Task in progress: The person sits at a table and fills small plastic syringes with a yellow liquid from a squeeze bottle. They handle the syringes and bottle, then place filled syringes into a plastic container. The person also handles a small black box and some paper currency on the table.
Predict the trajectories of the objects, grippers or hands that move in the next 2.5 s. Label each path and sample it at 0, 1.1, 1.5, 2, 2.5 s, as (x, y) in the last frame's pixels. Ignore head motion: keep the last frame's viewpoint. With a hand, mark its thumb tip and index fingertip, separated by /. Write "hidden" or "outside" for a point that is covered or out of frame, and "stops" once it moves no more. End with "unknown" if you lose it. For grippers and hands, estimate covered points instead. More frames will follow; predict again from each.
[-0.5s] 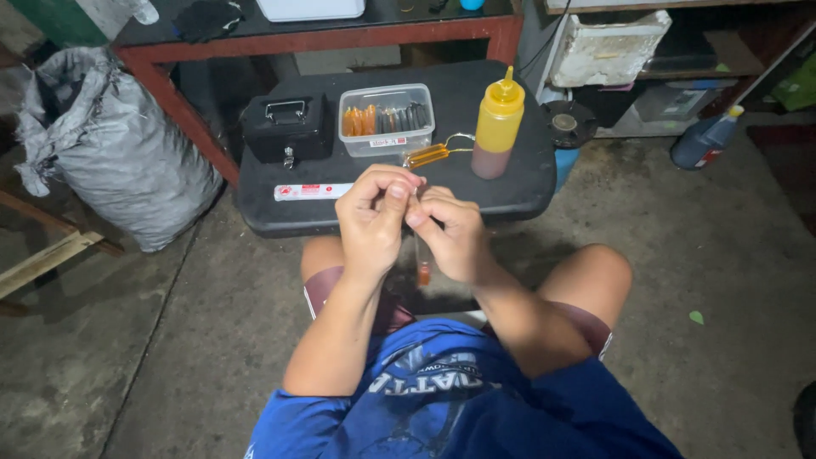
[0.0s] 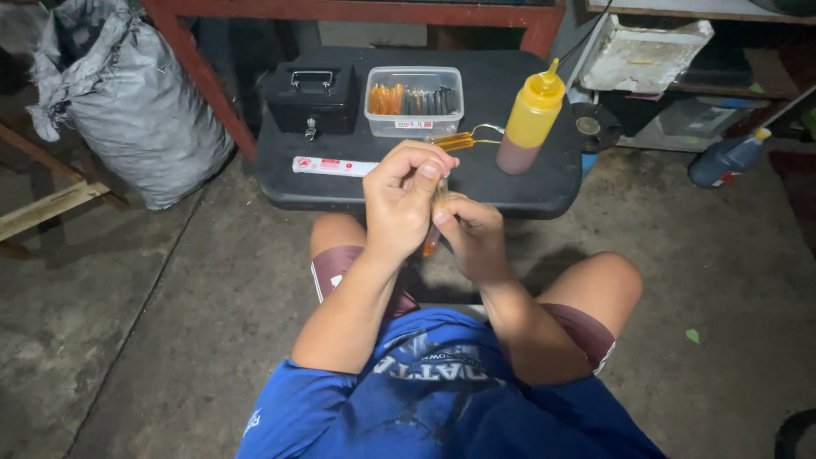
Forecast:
narrow clear plastic pouch of orange liquid: (436, 223) (440, 228) (427, 242) (415, 227) (437, 222)
left hand: (434, 154)/(443, 174) (450, 173)/(458, 180) (436, 172)/(445, 192) (409, 159)/(422, 183) (434, 178)/(444, 194)
right hand: (431, 210)/(435, 234) (451, 209)/(429, 183) (436, 204)/(436, 229) (416, 234)/(416, 250) (448, 235)/(450, 203)

